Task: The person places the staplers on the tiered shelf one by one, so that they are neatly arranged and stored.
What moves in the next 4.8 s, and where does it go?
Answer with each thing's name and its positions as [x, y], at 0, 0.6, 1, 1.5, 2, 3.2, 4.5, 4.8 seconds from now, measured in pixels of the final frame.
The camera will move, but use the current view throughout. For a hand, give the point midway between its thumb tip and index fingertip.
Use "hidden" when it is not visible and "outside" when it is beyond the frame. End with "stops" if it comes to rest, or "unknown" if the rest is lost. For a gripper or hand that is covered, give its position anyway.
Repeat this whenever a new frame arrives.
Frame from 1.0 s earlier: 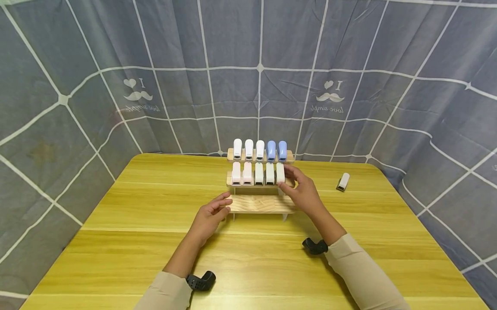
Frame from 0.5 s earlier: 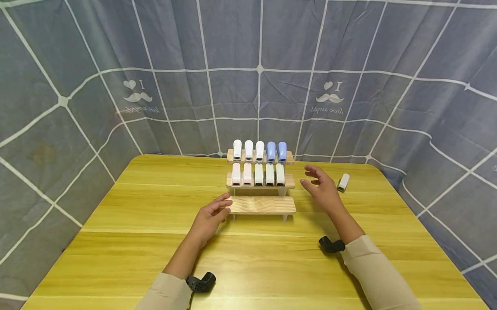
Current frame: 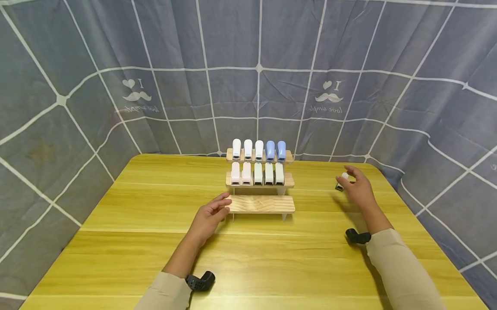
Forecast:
small off-white stapler: [342, 181] [342, 181] [342, 179] [342, 181] [340, 184] [324, 177] [293, 174] [291, 175]
right hand: [339, 171] [344, 177] [341, 176] [340, 178] [340, 182] [321, 176] [289, 173] [287, 174]

